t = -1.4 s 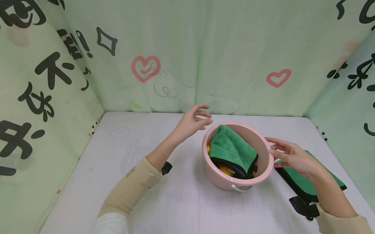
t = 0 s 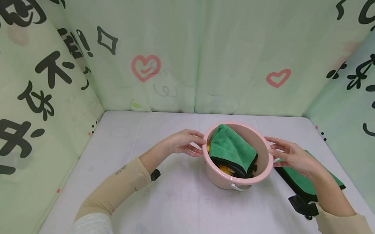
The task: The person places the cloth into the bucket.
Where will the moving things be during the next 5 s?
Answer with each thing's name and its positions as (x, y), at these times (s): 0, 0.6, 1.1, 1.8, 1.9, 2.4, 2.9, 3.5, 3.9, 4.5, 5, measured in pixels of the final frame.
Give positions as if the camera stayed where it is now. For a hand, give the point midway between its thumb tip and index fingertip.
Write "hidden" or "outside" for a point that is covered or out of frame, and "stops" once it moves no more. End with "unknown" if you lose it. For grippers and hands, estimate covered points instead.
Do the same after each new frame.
green cloth with black trim: (310, 177) (310, 177) (310, 177) (310, 177) (310, 177) (306, 174) (307, 171) (307, 168) (308, 160) (300, 140) (271, 142)
right hand: (269, 143) (276, 140) (286, 148) (297, 172) (299, 173) (299, 175) (301, 172) (307, 170) (314, 164) (311, 147) (281, 150)

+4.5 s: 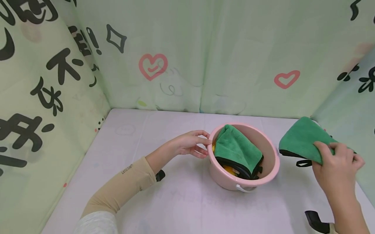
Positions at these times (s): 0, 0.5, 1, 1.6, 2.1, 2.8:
green cloth with black trim: (310, 142) (280, 144) (257, 147) (245, 149) (241, 149) (239, 152)
right hand: (319, 150) (289, 152) (264, 157) (254, 156) (247, 155) (239, 159)

